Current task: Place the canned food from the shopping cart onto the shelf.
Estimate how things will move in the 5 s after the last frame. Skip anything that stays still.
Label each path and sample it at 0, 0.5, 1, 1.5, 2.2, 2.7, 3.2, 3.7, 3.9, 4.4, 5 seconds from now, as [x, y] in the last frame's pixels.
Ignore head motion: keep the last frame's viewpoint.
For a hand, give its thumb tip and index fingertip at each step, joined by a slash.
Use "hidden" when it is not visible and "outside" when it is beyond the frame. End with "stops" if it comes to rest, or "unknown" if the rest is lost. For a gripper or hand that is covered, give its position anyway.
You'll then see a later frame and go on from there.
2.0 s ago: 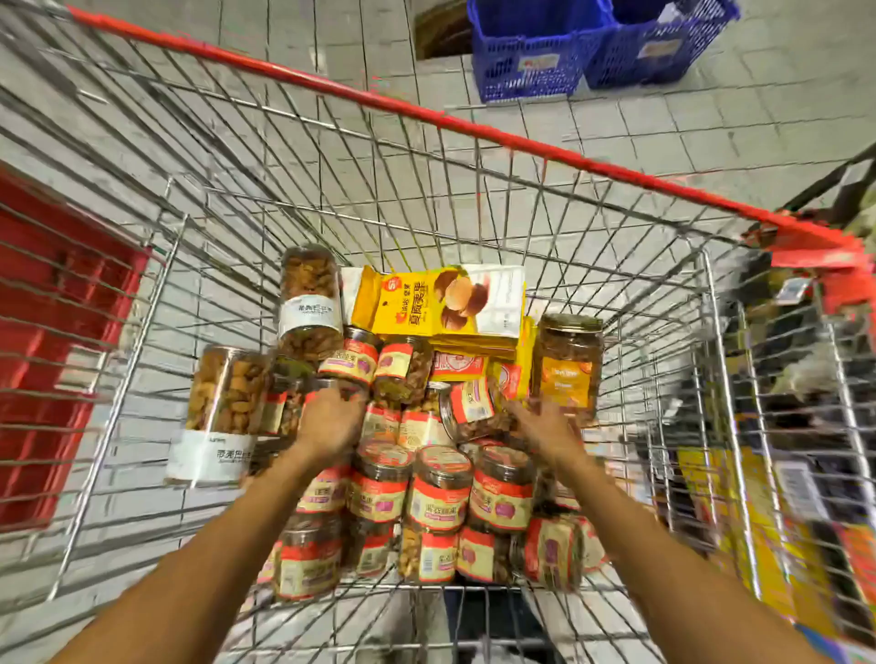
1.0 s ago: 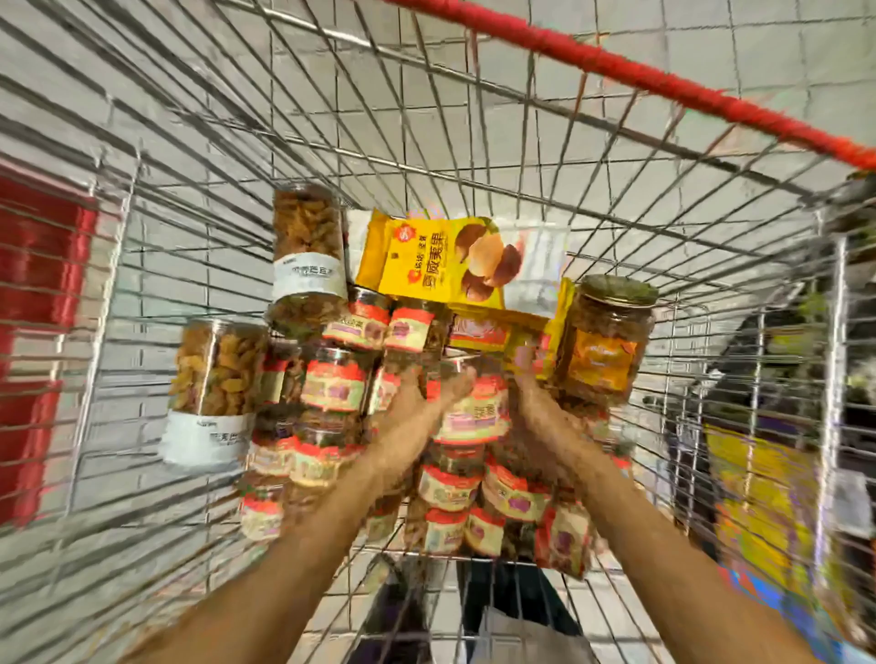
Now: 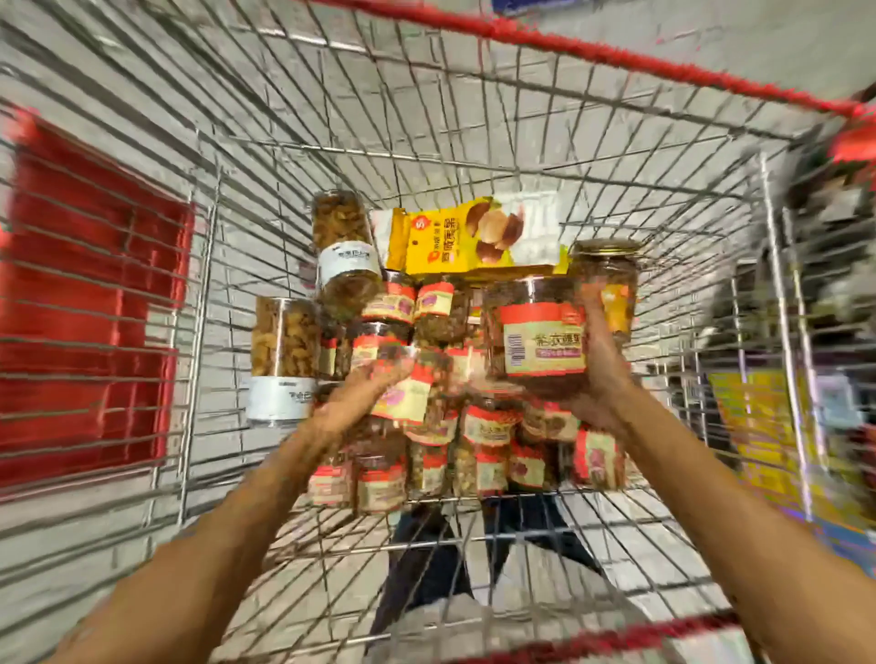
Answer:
small red-label cashew jar: [537, 335] outside outside outside outside outside outside stops
small red-label cashew jar: [407, 387] outside outside outside outside outside stops
small red-label cashew jar: [489, 420] [489, 420] [489, 420] [489, 420] [489, 420] [489, 420] [489, 420] [489, 420] [489, 420] [492, 409] [711, 337]
small red-label cashew jar: [550, 420] [550, 420] [550, 420] [550, 420] [550, 420] [550, 420] [550, 420] [550, 420] [550, 420] [549, 402] outside

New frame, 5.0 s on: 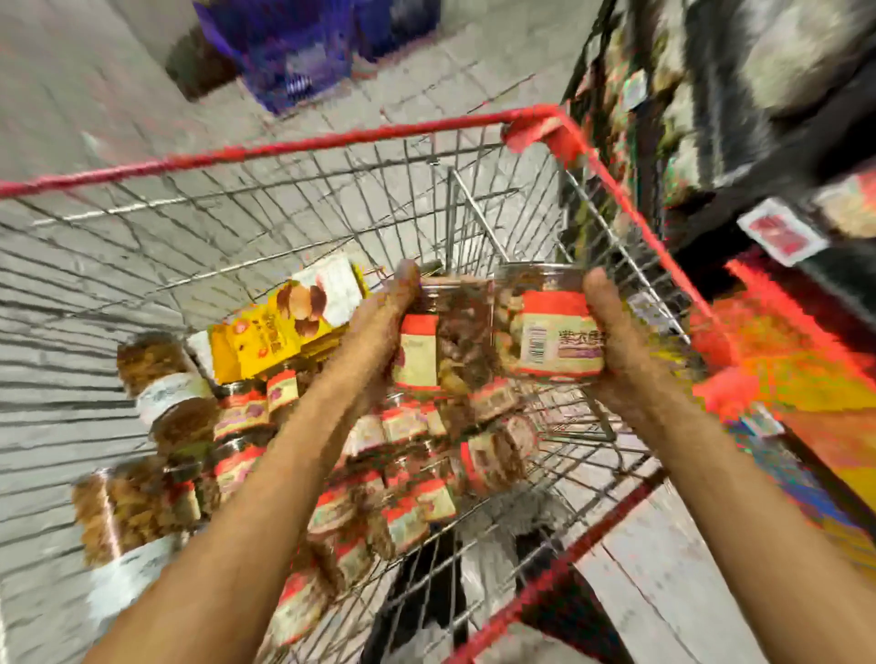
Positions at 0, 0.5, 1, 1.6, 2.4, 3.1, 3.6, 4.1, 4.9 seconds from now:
small red-label cashew jar: [442, 337] outside outside outside outside stops
small red-label cashew jar: [549, 322] outside outside outside outside outside outside stops
small red-label cashew jar: [320, 503] [320, 503] [320, 503] [320, 503] [320, 503] [320, 503] [320, 503] [320, 503] [337, 480]
left hand: [419, 270]/[461, 303] outside outside outside outside outside outside [221, 460]/[232, 467] [345, 454]/[321, 457]
right hand: [568, 273]/[515, 298] outside outside outside outside outside outside [419, 397]/[407, 409] [356, 412]/[339, 450]

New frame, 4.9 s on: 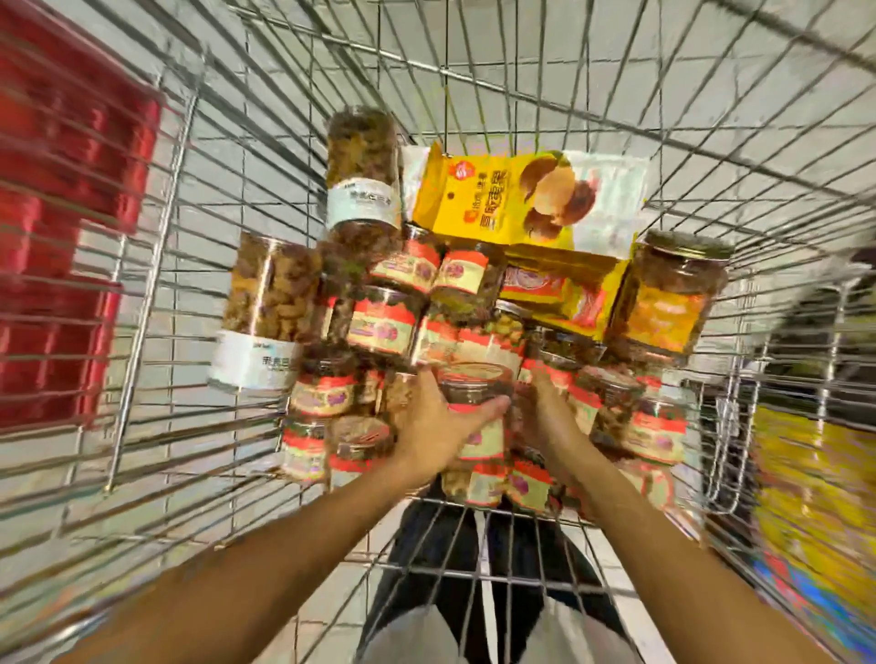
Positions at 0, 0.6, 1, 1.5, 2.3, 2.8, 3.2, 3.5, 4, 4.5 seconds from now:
small red-label cashew jar: [472, 411] [506, 385] outside outside outside outside outside outside outside outside
small red-label cashew jar: [360, 452] [364, 437] [734, 520] hidden outside outside stops
left hand: [505, 401]/[470, 375] [398, 445]/[345, 419] outside/[745, 466] unknown
right hand: [533, 357]/[491, 382] [568, 334]/[493, 353] outside unknown

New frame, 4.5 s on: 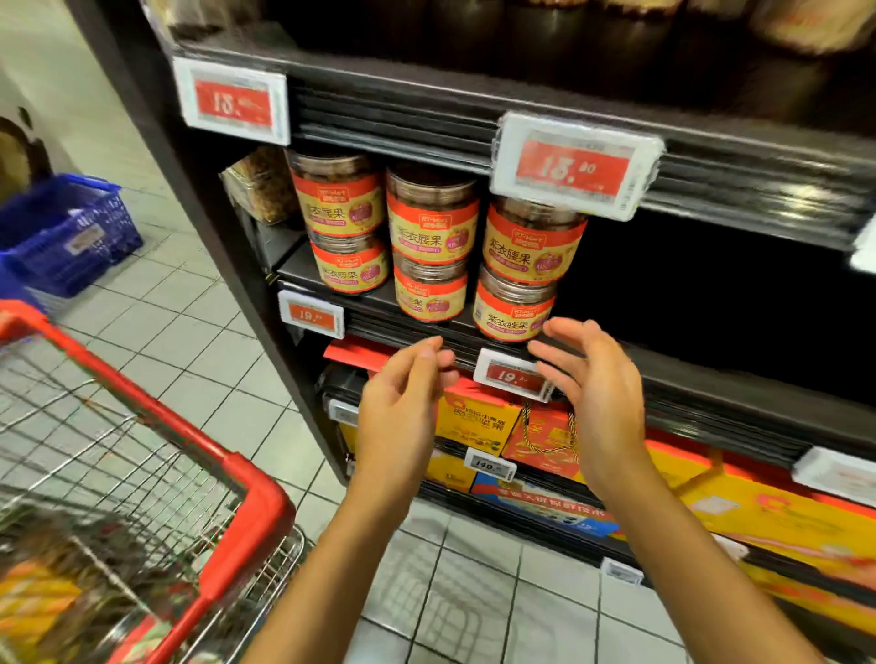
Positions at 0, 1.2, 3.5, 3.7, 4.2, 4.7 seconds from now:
small red-label cashew jar: outside outside [462, 473] [595, 391] [610, 301] [617, 319]
small red-label cashew jar: hidden outside [687, 508] [775, 433] [783, 411] [695, 404]
left hand: [430, 348]/[452, 335] outside [471, 420]/[506, 435] [638, 365]/[592, 353] [661, 332]/[561, 288] [750, 423]/[671, 359]
right hand: [582, 327]/[547, 320] outside [829, 436]/[678, 429] [856, 390]/[756, 385] [846, 384]/[777, 370] [764, 346]/[664, 348]

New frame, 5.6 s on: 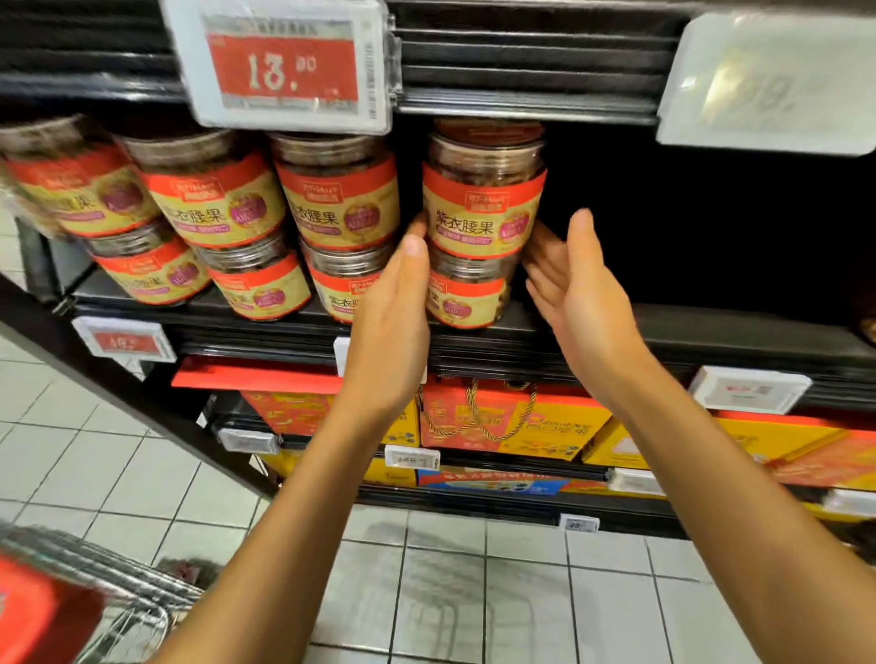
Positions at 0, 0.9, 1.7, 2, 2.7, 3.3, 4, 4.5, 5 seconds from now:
small red-label cashew jar: [482, 192] [451, 199] stops
large orange-label nut jar with gold lid: hidden hidden outside outside outside hidden hidden outside [837, 250]
left hand: [413, 234]/[422, 205] [41, 605]/[106, 571] unknown
right hand: [565, 214]/[524, 219] [379, 404]/[342, 424] outside outside outside unknown

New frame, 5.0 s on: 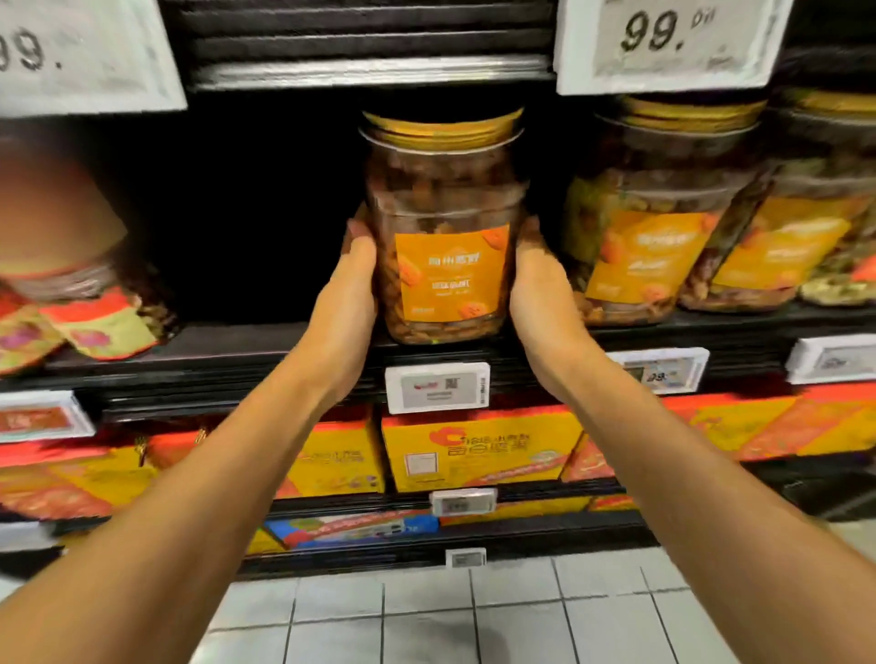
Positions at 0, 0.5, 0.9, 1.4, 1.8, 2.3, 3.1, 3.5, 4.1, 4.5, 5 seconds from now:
large orange-label nut jar with gold lid: [445, 230] [506, 226] [444, 217] hidden hidden hidden hidden hidden hidden hidden hidden
left hand: [366, 226]/[409, 222] [421, 198]/[466, 202] outside unknown
right hand: [535, 213]/[488, 223] [604, 260]/[560, 250] [345, 437]/[278, 479] unknown

